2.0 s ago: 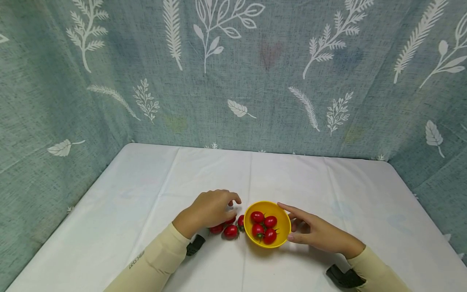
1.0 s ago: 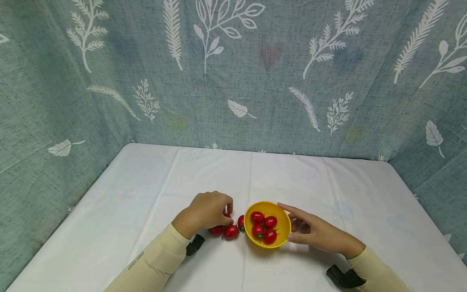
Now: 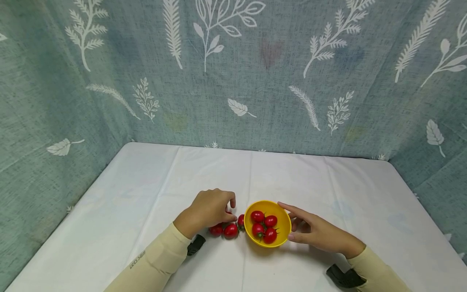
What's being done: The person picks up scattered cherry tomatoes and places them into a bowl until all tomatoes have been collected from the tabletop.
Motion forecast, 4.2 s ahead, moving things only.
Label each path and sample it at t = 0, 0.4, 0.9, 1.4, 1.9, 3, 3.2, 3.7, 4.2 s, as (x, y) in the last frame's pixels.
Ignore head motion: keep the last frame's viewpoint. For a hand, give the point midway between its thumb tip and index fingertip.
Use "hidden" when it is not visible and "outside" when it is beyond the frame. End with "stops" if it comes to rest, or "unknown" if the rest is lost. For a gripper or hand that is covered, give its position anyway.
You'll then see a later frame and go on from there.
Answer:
red cherry tomato: (228, 215) (230, 211) (234, 208) (248, 208) (256, 212) (253, 223) stops
left hand: (226, 214) (230, 208) (234, 203) (247, 207) (255, 213) (235, 210) (223, 209) (204, 213) (201, 216)

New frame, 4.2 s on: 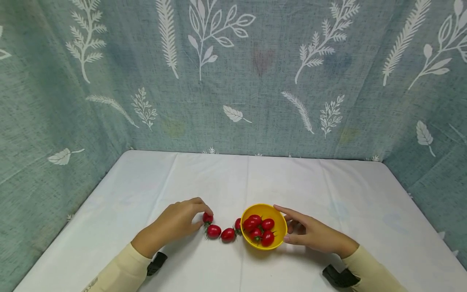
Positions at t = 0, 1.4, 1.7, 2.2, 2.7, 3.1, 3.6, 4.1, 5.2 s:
red cherry tomato: (208, 218) (205, 215) (207, 210) (222, 209) (241, 216) (250, 222) (254, 222) (249, 230) (249, 230)
left hand: (198, 220) (198, 217) (199, 212) (215, 211) (234, 219) (243, 223) (245, 224) (237, 215) (205, 230)

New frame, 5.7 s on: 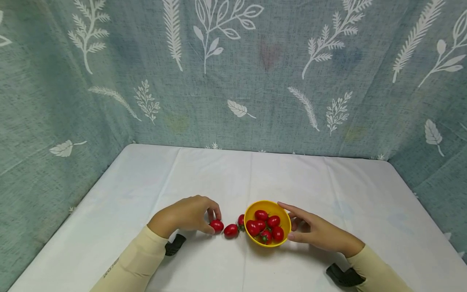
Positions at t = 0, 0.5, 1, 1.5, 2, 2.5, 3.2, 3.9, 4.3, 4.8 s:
red cherry tomato: (216, 226) (216, 226) (218, 221) (223, 211) (230, 201) (240, 203) (253, 205) (261, 212) (264, 215) (266, 215)
left hand: (208, 228) (209, 228) (210, 223) (215, 213) (222, 203) (231, 205) (244, 207) (252, 213) stops

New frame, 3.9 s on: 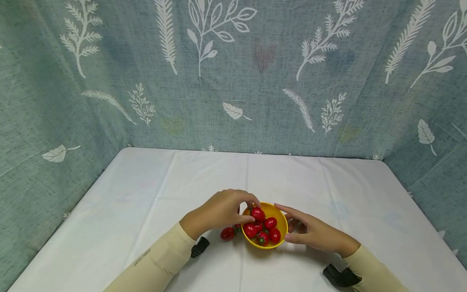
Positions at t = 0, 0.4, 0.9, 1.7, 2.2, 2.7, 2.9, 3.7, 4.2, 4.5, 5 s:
left hand: (248, 215) (253, 217) (251, 216) (231, 215) (223, 223) (221, 231) (221, 233) (220, 236) (218, 235) (218, 232) (219, 228)

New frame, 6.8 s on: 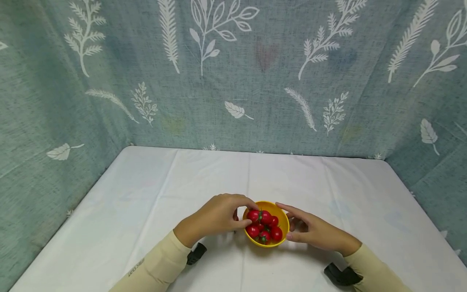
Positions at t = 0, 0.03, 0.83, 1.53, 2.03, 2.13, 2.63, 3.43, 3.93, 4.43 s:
left hand: (246, 217) (246, 217) (245, 219) (228, 211) (225, 220) (224, 222) (225, 226) (224, 228) (225, 227) (227, 222)

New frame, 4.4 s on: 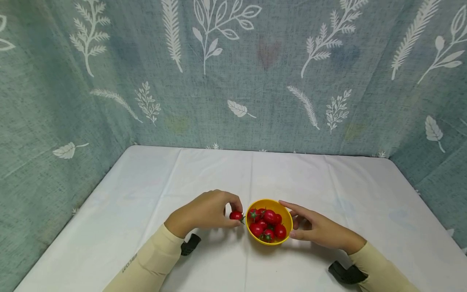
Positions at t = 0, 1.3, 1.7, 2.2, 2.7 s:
red cherry tomato: (236, 217) (251, 208) (261, 211) (267, 218) (268, 222)
left hand: (230, 220) (245, 210) (254, 213) (260, 221) (262, 225)

